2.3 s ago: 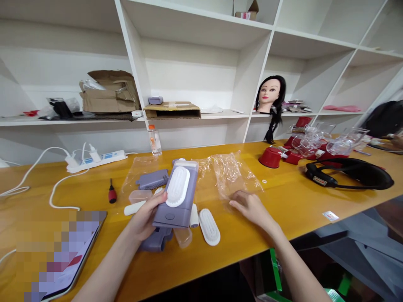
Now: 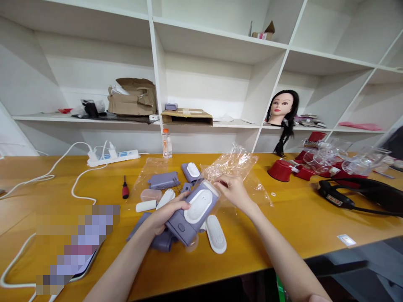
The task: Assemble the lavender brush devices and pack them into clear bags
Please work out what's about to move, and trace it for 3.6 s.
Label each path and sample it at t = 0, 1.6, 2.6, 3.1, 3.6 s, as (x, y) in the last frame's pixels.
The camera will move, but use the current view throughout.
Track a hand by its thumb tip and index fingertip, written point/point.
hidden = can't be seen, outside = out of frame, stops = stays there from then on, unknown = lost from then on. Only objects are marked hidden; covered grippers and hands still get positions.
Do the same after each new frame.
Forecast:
lavender brush device: (195, 211) (187, 183) (196, 174) (190, 170) hidden
clear plastic bag: (229, 168) (195, 151) (198, 168) (188, 177) hidden
left hand: (189, 205)/(191, 193) (177, 186)/(179, 173) (187, 199)/(182, 179) unknown
right hand: (215, 182)/(213, 186) (191, 173)/(186, 174) (208, 167)/(199, 166) (193, 170)/(188, 169) unknown

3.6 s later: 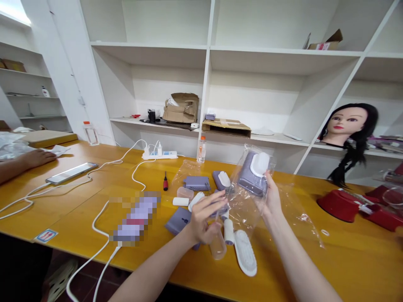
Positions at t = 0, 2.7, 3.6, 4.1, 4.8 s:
left hand: (218, 216)/(227, 199) (249, 217)/(254, 222) (181, 249)/(201, 220) (182, 250)/(203, 220) (214, 212)/(219, 203)

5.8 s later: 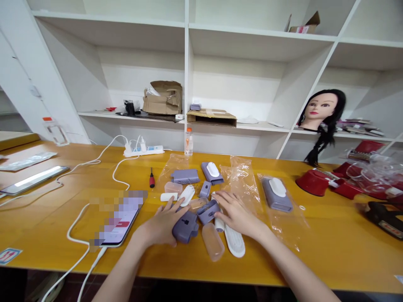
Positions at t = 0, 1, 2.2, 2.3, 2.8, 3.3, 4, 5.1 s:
lavender brush device: (212, 173) (210, 170) (200, 225) (202, 219) (187, 202) (189, 205) (192, 218) (210, 236)
white roller: (219, 222) (219, 222) (219, 222) (219, 222) (219, 219) (221, 216) (232, 201) (238, 187)
left hand: (171, 245)/(189, 205) (209, 259)/(224, 236) (188, 199)/(206, 210) (190, 200)/(206, 205) (177, 194)/(195, 188) (180, 196)/(196, 190) (187, 206)/(203, 205) (205, 236)/(210, 219)
right hand: (216, 213)/(211, 196) (210, 173)/(212, 166) (225, 222)/(197, 195) (228, 214)/(204, 189) (219, 225)/(221, 215) (221, 225)/(223, 191) (235, 199)/(232, 194) (241, 188)/(236, 169)

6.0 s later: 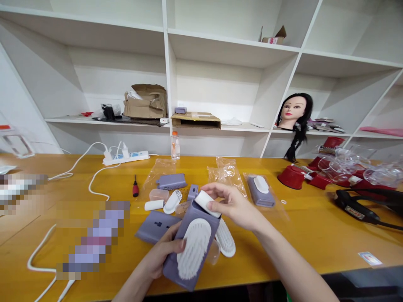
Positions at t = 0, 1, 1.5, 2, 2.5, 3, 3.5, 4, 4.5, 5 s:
lavender brush device: (191, 247) (189, 252) (185, 255) (184, 251) (183, 245) (185, 242) (186, 242) (195, 215) stops
white roller: (207, 203) (203, 212) (198, 210) (191, 204) (190, 200) (191, 198) (194, 197) (204, 179) stops
left hand: (187, 244)/(194, 224) (183, 249)/(192, 223) (180, 246)/(190, 223) (177, 244)/(188, 222) (177, 236)/(188, 219) (179, 235)/(190, 214) (180, 234)/(191, 214) (184, 209)/(196, 197) (186, 205)/(197, 199) (186, 205)/(199, 198)
right hand: (206, 206)/(200, 192) (209, 217)/(193, 207) (202, 208)/(188, 200) (195, 201)/(182, 193) (195, 198)/(183, 191) (198, 196)/(186, 188) (202, 193)/(192, 182) (217, 176)/(200, 175) (213, 177)/(199, 184) (215, 177)/(200, 183)

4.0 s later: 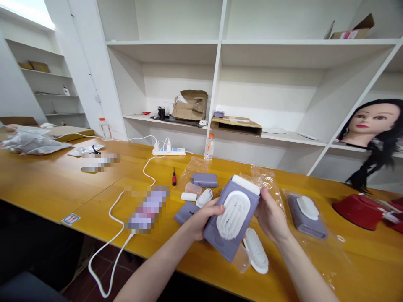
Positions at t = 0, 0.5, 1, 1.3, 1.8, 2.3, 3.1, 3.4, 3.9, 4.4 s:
lavender brush device: (232, 218) (231, 217) (232, 218) (232, 218) (232, 218) (232, 218) (229, 218) (228, 218) (214, 202) (212, 198)
white roller: (246, 185) (243, 185) (244, 186) (245, 186) (245, 185) (245, 186) (240, 184) (239, 183) (219, 170) (213, 166)
clear plastic cap: (241, 259) (241, 259) (241, 259) (241, 259) (241, 259) (241, 259) (241, 259) (241, 259) (241, 259) (231, 248)
left hand: (225, 210)/(234, 202) (224, 206)/(233, 203) (224, 207)/(235, 203) (225, 207)/(235, 203) (225, 206)/(235, 203) (225, 207)/(236, 202) (223, 205)/(231, 201) (221, 202)/(237, 207) (207, 191)/(225, 191) (203, 187)/(221, 186)
right hand: (260, 185)/(239, 180) (256, 186)/(238, 189) (257, 186)/(239, 188) (258, 187)/(239, 188) (258, 187)/(240, 189) (259, 186)/(240, 187) (261, 189)/(239, 185) (261, 187)/(242, 179) (251, 204)/(244, 200) (234, 257)/(232, 245)

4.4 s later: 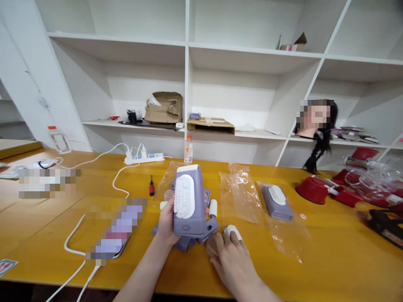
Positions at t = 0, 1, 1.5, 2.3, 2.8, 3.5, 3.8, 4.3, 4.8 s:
lavender brush device: (189, 201) (209, 226) (205, 227) (200, 210) (226, 233) (227, 239) (220, 230) (220, 220) (218, 212)
clear plastic bag: (239, 193) (239, 193) (239, 193) (242, 191) (242, 189) (243, 187) (249, 179) (242, 169) (238, 163)
white roller: (188, 169) (221, 193) (215, 191) (208, 181) (244, 201) (249, 210) (237, 200) (233, 187) (227, 181)
clear plastic cap: (213, 247) (223, 189) (219, 190) (211, 180) (247, 201) (253, 210) (239, 199) (234, 186) (227, 181)
left hand: (179, 192)/(197, 188) (204, 218)/(210, 204) (203, 215)/(210, 206) (197, 201)/(207, 199) (220, 218)/(225, 213) (221, 224)/(224, 213) (217, 215)/(217, 204) (215, 210)/(217, 199) (210, 204)/(214, 197)
right hand: (217, 256)/(215, 244) (222, 185)/(214, 180) (220, 193)/(210, 182) (255, 215)/(249, 206) unknown

